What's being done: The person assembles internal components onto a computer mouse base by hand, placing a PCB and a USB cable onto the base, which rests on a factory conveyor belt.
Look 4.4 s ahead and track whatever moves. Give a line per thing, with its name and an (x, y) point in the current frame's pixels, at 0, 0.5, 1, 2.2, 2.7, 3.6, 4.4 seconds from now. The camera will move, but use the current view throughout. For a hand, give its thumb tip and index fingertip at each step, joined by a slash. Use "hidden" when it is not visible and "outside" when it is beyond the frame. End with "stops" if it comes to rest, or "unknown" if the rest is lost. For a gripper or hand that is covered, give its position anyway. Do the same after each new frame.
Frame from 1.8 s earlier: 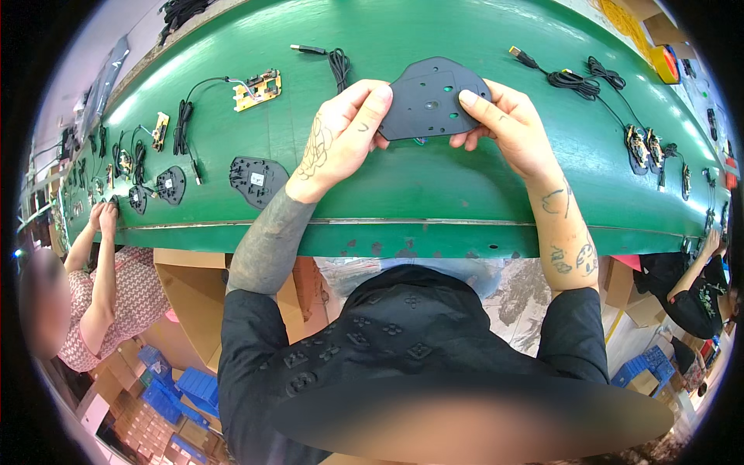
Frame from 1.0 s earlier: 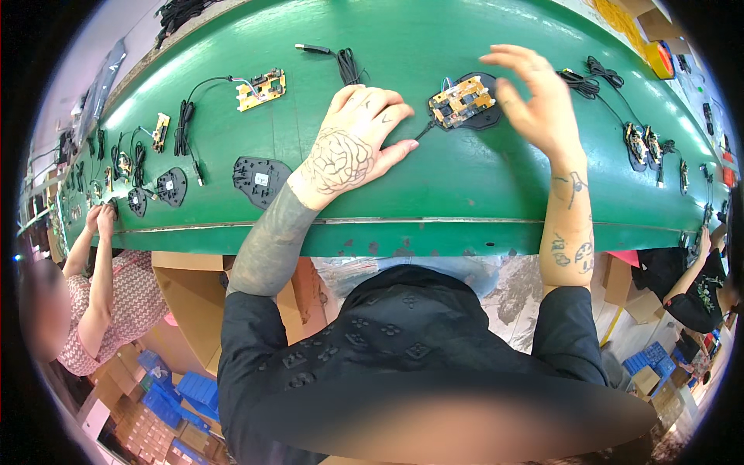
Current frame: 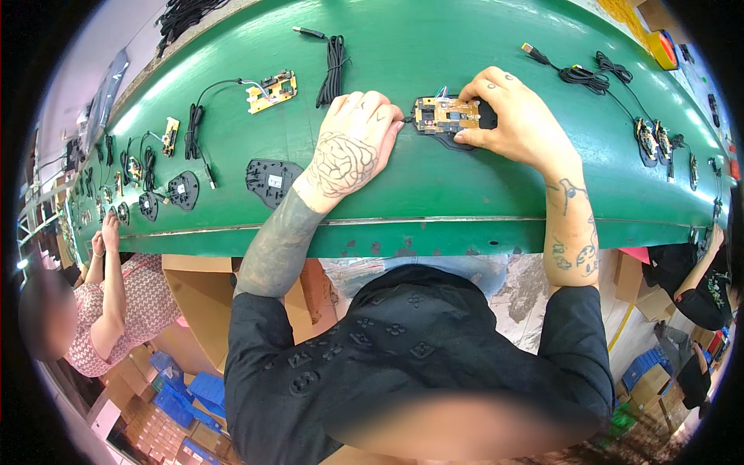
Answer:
black mouse base with fitted circuit board and cable: (455, 119) (443, 117) (438, 117) (410, 115) (566, 99) stops
black plastic mouse base: (273, 183) (273, 183) (273, 183) (273, 183) (287, 178) (364, 163) (355, 183)
circuit board with USB cable: (271, 91) (271, 91) (271, 91) (271, 91) (271, 91) (418, 96) (379, 158)
left hand: (396, 126)/(397, 118) (388, 117)/(391, 109) (385, 119)/(393, 109) (384, 110)/(375, 95) (296, 198)/(270, 160) (362, 170)/(358, 156) (349, 163)/(331, 128)
right hand: (466, 130)/(464, 91) (455, 129)/(445, 101) (453, 126)/(445, 101) (435, 112)/(430, 99) (448, 56)/(450, 31) (441, 25)/(422, 58) (369, 199)/(337, 144)

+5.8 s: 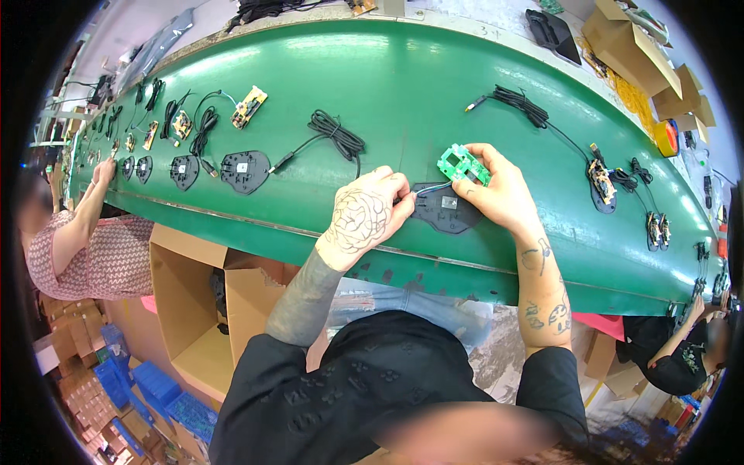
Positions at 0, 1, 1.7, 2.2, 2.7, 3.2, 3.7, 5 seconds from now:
black plastic mouse base: (448, 207) (448, 207) (448, 207) (448, 207) (435, 214) (441, 213) (448, 213) (414, 194)
circuit board with USB cable: (464, 166) (467, 167) (460, 158) (456, 184) (431, 202) (436, 202) (444, 200) (414, 187)
left hand: (412, 197)/(400, 197) (414, 190)/(422, 177) (415, 195)/(430, 185) (411, 196)/(436, 182) (416, 194)/(433, 172) (425, 215)/(432, 183) (428, 211)/(433, 178) (409, 201)/(414, 175)
right hand: (457, 182)/(464, 152) (464, 183)/(465, 151) (457, 173)/(466, 141) (467, 191)/(461, 163) (464, 219)/(444, 203) (472, 226)/(455, 205) (475, 217)/(455, 199) (448, 209)/(444, 187)

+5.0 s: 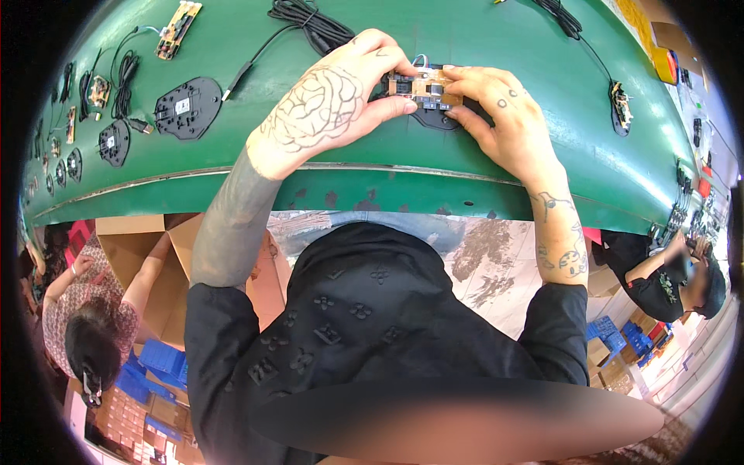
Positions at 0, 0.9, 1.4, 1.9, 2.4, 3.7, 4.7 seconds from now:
black plastic mouse base: (430, 100) (435, 99) (435, 99) (438, 97) (446, 101) (451, 99) (453, 98)
circuit board with USB cable: (423, 88) (423, 87) (426, 89) (435, 89) (446, 95) stops
left hand: (407, 104)/(413, 72) (417, 106)/(418, 72) (369, 106)/(367, 77) (375, 89)/(377, 82) (385, 91)/(385, 81) (386, 91)/(389, 81) (420, 108)/(428, 74)
right hand: (454, 111)/(451, 86) (458, 95)/(457, 81) (452, 92)/(454, 81) (451, 91)/(454, 81) (458, 92)/(461, 83) (473, 73)/(473, 61) (463, 88)/(467, 76)

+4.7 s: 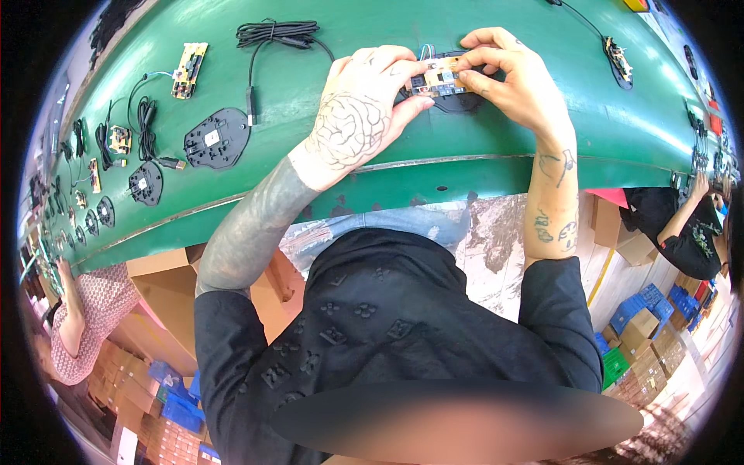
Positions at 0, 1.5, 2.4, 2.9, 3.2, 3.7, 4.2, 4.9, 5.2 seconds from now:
black plastic mouse base: (450, 85) (480, 38) (476, 25) (495, 21) (471, 41) (431, 69) stops
circuit board with USB cable: (439, 77) hidden hidden (490, 13) (460, 33) (410, 63) stops
left hand: (425, 104)/(423, 70) (408, 12)/(406, 13) (408, 4)/(406, 12) (439, 30)/(445, 11) (423, 75)/(444, 50) (189, 186)/(173, 179) (206, 175)/(191, 170) (207, 174)/(193, 170) (208, 179)/(193, 176)
right hand: (462, 77)/(463, 64) (484, 29)/(467, 16) (495, 27)/outside (515, 44)/(510, 26) (538, 64)/(517, 44) unknown

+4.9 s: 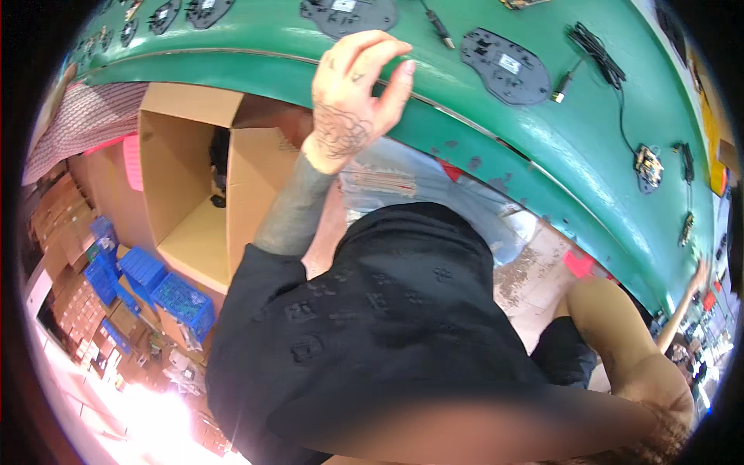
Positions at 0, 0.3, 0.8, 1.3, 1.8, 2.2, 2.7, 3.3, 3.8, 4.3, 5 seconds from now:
circuit board with USB cable: (523, 2) (523, 2) (523, 2) (523, 2) (523, 2) (523, 2) (523, 2) (558, 17) (651, 108) (607, 77) (580, 69)
left hand: (401, 60)/(399, 43) (396, 64)/(395, 48) (544, 153)/(560, 134) (546, 167)/(567, 177) (531, 162)/(545, 186) (527, 164)/(544, 178) (430, 103)/(441, 151) (470, 102)/(456, 101) (566, 99)/(598, 58) (516, 49)/(505, 38) (502, 72)/(499, 64)
right hand: outside outside (587, 192)/(532, 123) (554, 249)/(523, 145) (522, 234)/(486, 158) (520, 231)/(488, 157) (584, 69)/(586, 56) (536, 26)/outside (627, 106)/(597, 70) (570, 73)/(572, 58) (552, 71)/(566, 60)

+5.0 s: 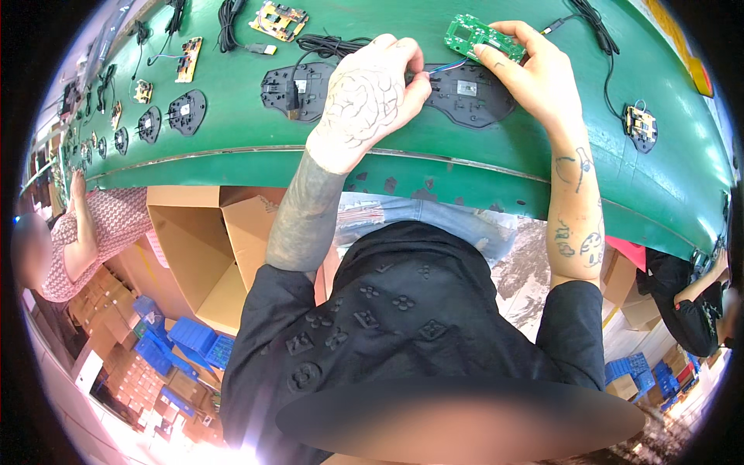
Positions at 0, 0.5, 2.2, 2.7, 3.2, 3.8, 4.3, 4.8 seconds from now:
black plastic mouse base: (467, 93) (467, 93) (467, 93) (507, 107) (516, 109) (517, 112) (518, 110) (523, 114)
circuit board with USB cable: (484, 41) (490, 45) (501, 75) (500, 98) (508, 98) (511, 99) stops
left hand: (423, 79)/(416, 73) (428, 78)/(435, 65) (450, 85)/(476, 62) (459, 88)/(476, 67) (472, 111)/(478, 78) (475, 117)/(478, 83) (490, 112)/(494, 75) (498, 114)/(495, 81)
right hand: (478, 51)/(493, 30) (491, 54)/(492, 36) (525, 92)/(519, 66) (521, 121)/(512, 99) (531, 131)/(510, 106) (536, 128)/(514, 111) (544, 124)/(514, 103) (539, 117)/(533, 94)

